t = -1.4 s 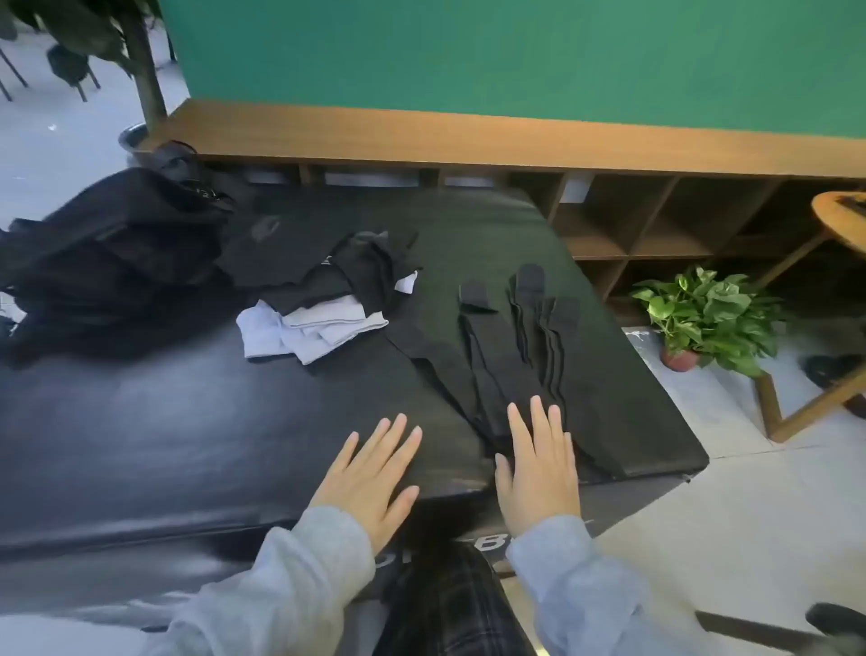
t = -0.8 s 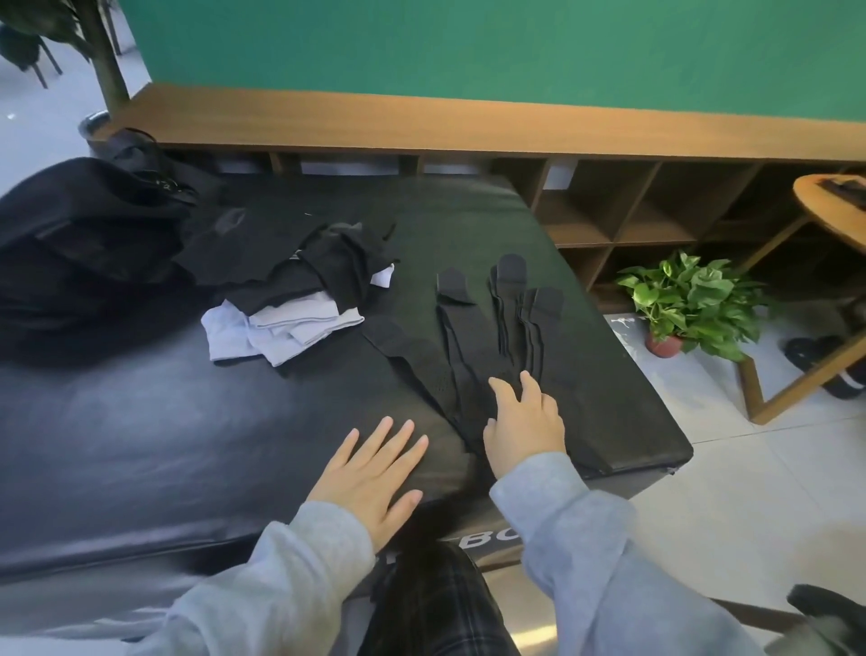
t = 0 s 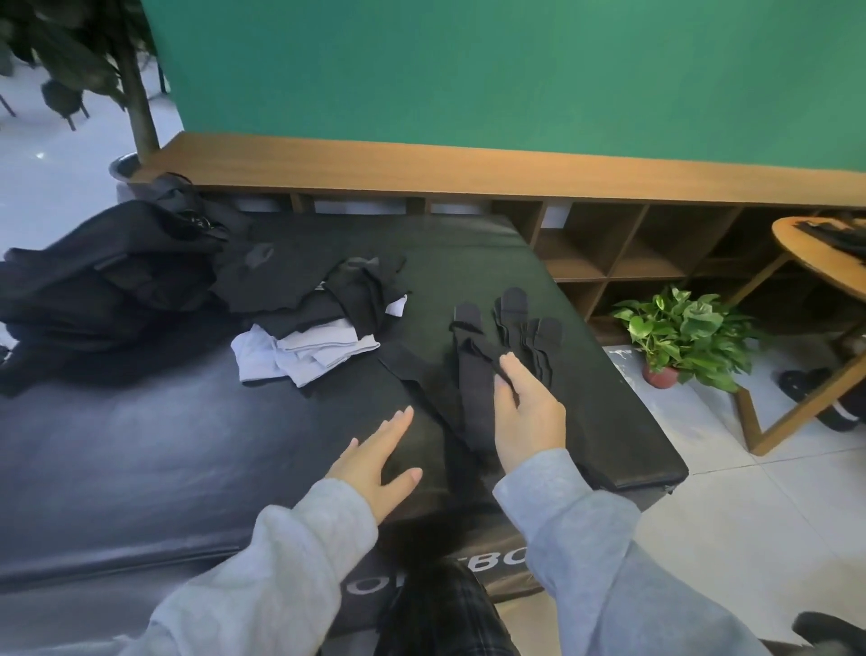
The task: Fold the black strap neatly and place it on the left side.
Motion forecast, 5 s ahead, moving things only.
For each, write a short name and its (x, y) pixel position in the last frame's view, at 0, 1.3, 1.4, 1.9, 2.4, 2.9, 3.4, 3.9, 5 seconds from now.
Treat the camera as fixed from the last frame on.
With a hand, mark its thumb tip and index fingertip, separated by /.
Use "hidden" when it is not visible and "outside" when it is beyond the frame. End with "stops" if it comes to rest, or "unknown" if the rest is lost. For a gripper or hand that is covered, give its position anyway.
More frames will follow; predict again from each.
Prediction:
black elastic strap: (478, 392) (331, 533) (329, 530) (339, 488) (342, 444) (337, 440) (349, 440) (346, 451) (346, 450)
left hand: (419, 465)/(413, 402) (337, 555)/(348, 504) (332, 546)/(345, 501) (336, 510)/(340, 494) (327, 445)/(333, 452) (333, 446)/(324, 436) (335, 468)/(349, 436) (325, 485)/(335, 473) (337, 480)/(340, 442)
right hand: (502, 376)/(501, 351) (362, 552)/(350, 502) (358, 541)/(343, 497) (361, 510)/(352, 488) (358, 452)/(353, 449) (347, 444)/(347, 451) (346, 474)/(352, 435) (366, 482)/(353, 456) (366, 479)/(354, 435)

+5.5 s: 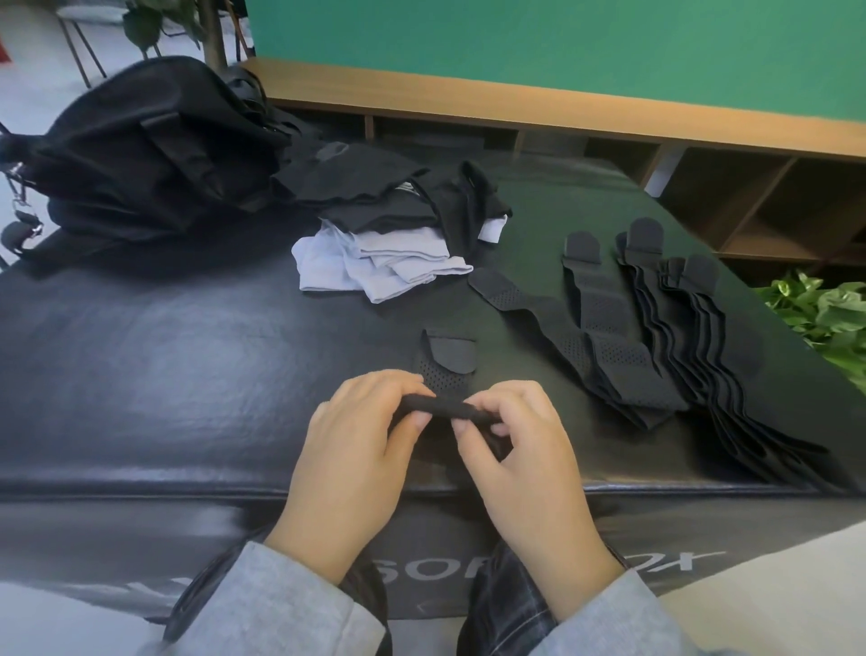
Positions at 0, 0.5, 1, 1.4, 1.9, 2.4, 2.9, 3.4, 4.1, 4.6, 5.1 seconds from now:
black elastic strap: (445, 394) (442, 399) (444, 398) (442, 401) (446, 405) (455, 408) (451, 405) (457, 400) (476, 402) (440, 415) (441, 418)
left hand: (424, 409)/(436, 394) (417, 401)/(427, 393) (420, 404)/(430, 397) (421, 406)/(402, 374) (418, 400)/(436, 392) (474, 441)/(453, 401) (465, 438)/(421, 354) (458, 431)/(424, 363) (476, 438)/(460, 405) (471, 442)/(417, 370) (464, 437)/(438, 400)
right hand: (454, 418)/(453, 410) (505, 420)/(463, 412) (488, 414)/(457, 367) (496, 407)/(469, 357) (490, 412)/(467, 359) (503, 397)/(488, 394) (490, 393)/(493, 378) (513, 372)/(505, 373) (530, 371)/(527, 370) (469, 408)/(462, 403) (459, 411)/(456, 442)

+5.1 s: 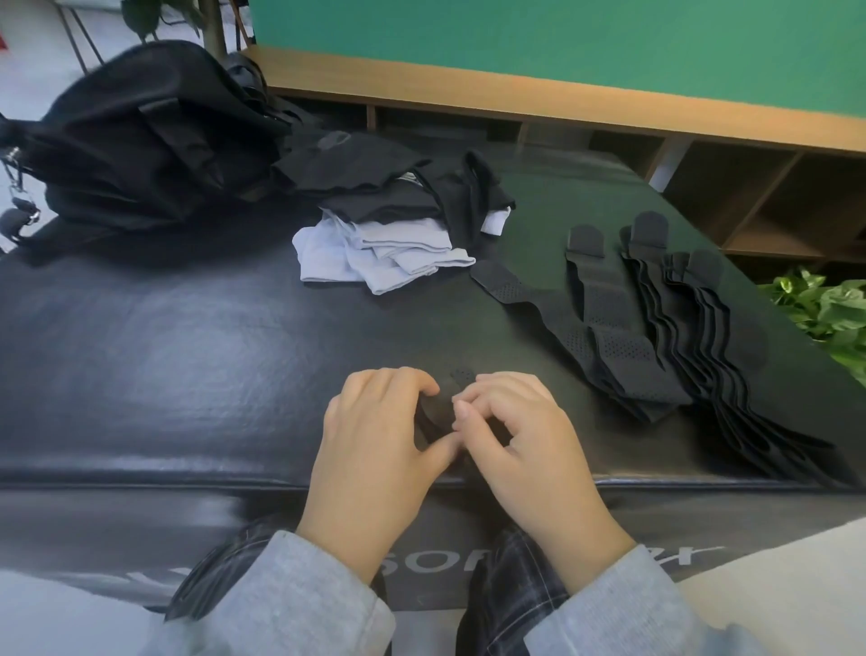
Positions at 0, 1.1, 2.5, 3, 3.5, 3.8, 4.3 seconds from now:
black elastic strap: (444, 408) (144, 340) (42, 329) stops
black elastic strap: (613, 319) (613, 319) (613, 319) (618, 312) (621, 306) (646, 279) (516, 347)
left hand: (466, 429)/(440, 391) (148, 374)/(152, 330) (465, 472)/(452, 435) (459, 469)/(456, 451) (456, 466)/(461, 447) (455, 469)/(462, 443) (452, 481)/(443, 397)
right hand: (461, 403)/(458, 434) (448, 441)/(457, 408) (594, 439)/(594, 393) (622, 397)/(623, 341) (640, 324)/(650, 338) (668, 304)/(683, 333) (482, 472)/(490, 462)

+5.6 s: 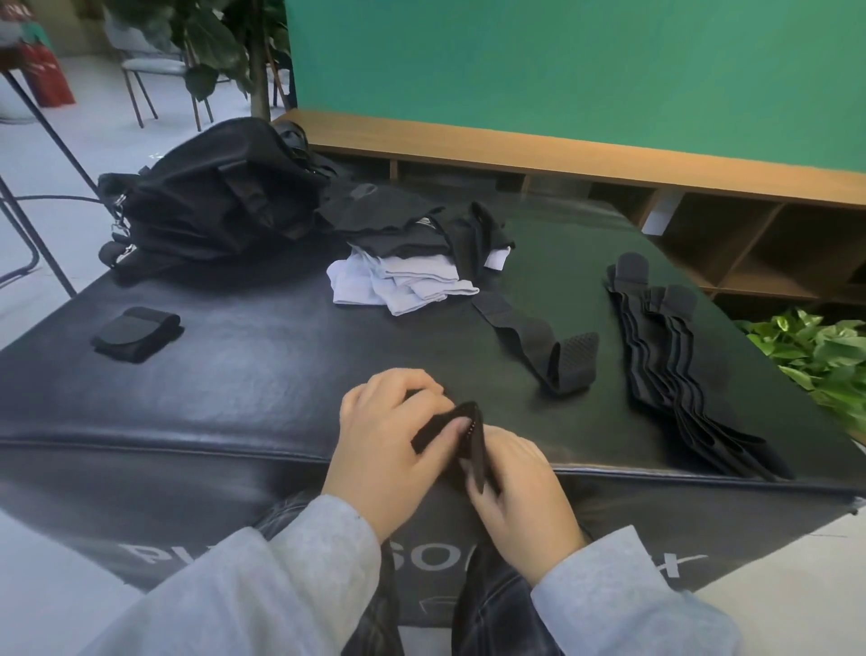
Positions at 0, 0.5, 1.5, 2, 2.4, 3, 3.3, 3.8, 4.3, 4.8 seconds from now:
black elastic strap: (461, 422) (407, 397) (418, 403) (441, 387) (410, 394) (408, 385) (407, 371) (407, 362) stops
left hand: (459, 416)/(455, 408) (361, 325)/(365, 295) (371, 377)/(362, 371) (419, 353)/(446, 311) (388, 360)/(375, 329) (396, 365)/(383, 300) (396, 362)/(396, 331) (403, 422)/(399, 381) (399, 436)/(398, 392) (369, 428)/(387, 388)
right hand: (467, 459)/(452, 438) (456, 479)/(444, 459) (449, 474)/(445, 469) (451, 478)/(445, 466) (451, 484)/(448, 467) (452, 489)/(451, 472) (448, 467)/(441, 457) (439, 420)/(439, 407) (424, 433)/(420, 402) (433, 436)/(423, 405)

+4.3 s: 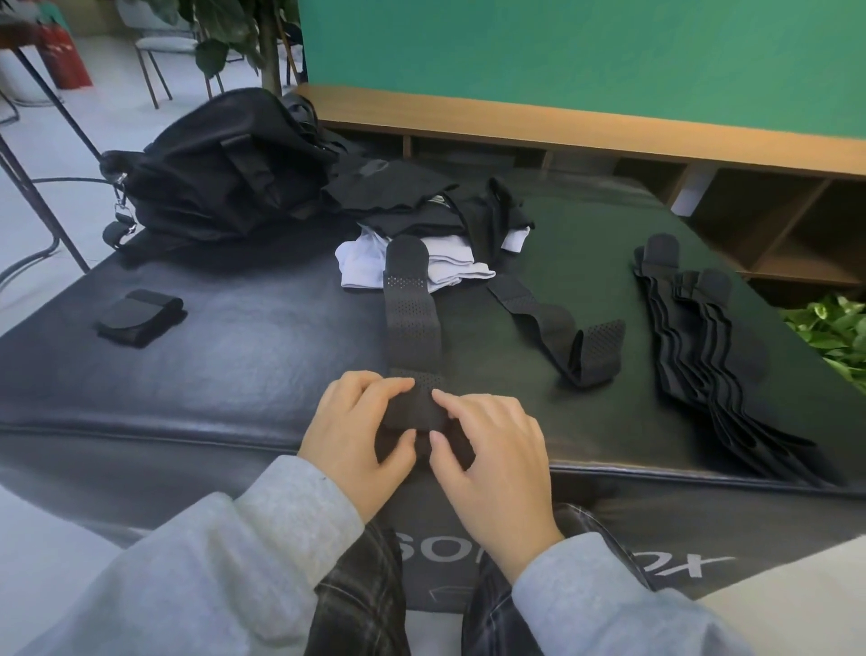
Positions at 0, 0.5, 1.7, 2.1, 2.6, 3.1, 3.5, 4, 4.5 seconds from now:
black elastic strap: (414, 352) (414, 351) (428, 368) (431, 369) (427, 384) (424, 391) (424, 395) stops
left hand: (409, 430)/(408, 382) (378, 419)/(396, 377) (408, 428)/(398, 389) (407, 431)/(404, 378) (393, 426)/(407, 388) (404, 411)/(405, 401) (421, 417)/(397, 394) (430, 440)/(391, 379) (424, 433)/(399, 367)
right hand: (436, 426)/(432, 393) (444, 430)/(434, 396) (448, 427)/(436, 406) (446, 432)/(435, 409) (448, 432)/(440, 414) (452, 424)/(451, 418) (448, 428)/(440, 405) (455, 429)/(444, 417) (452, 432)/(439, 425)

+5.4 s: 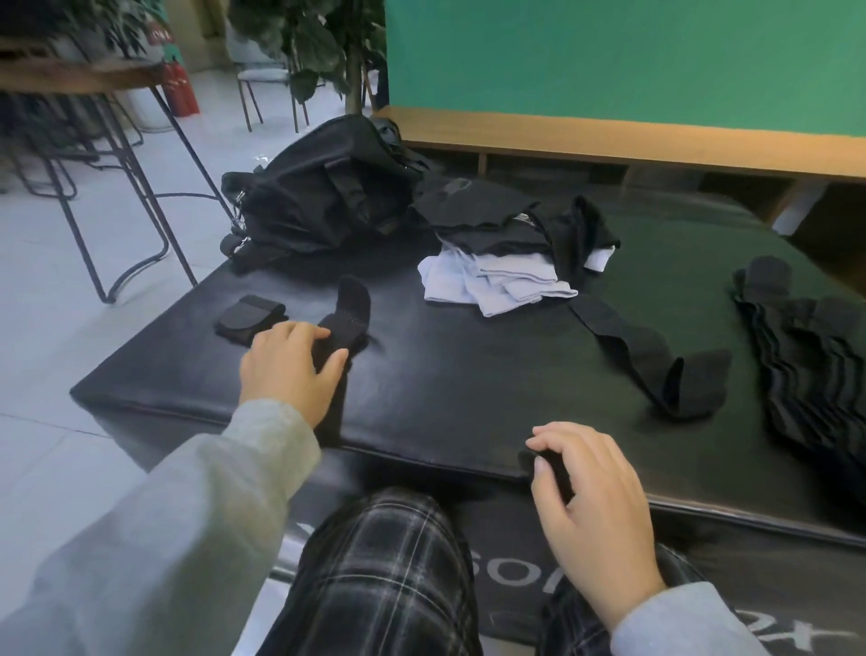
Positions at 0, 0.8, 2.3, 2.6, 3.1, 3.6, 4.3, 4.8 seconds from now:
black elastic strap: (342, 329) (426, 376) (293, 314) (283, 305) stops
black elastic strap: (651, 360) (651, 360) (651, 360) (651, 360) (651, 360) (651, 360) (643, 360) (596, 388)
left hand: (341, 347)/(323, 328) (412, 412)/(420, 405) (331, 349)/(299, 311) (319, 337)/(290, 300) (427, 381)/(403, 322) (538, 446)/(510, 424) (553, 467)/(539, 436) (572, 484)/(551, 401)
right hand: (543, 458)/(527, 443) (511, 419)/(515, 388) (471, 400)/(444, 404) (467, 401)/(443, 407) (481, 399)/(466, 382) (695, 432)/(723, 420) (654, 375)/(708, 329) (586, 435)/(599, 392)

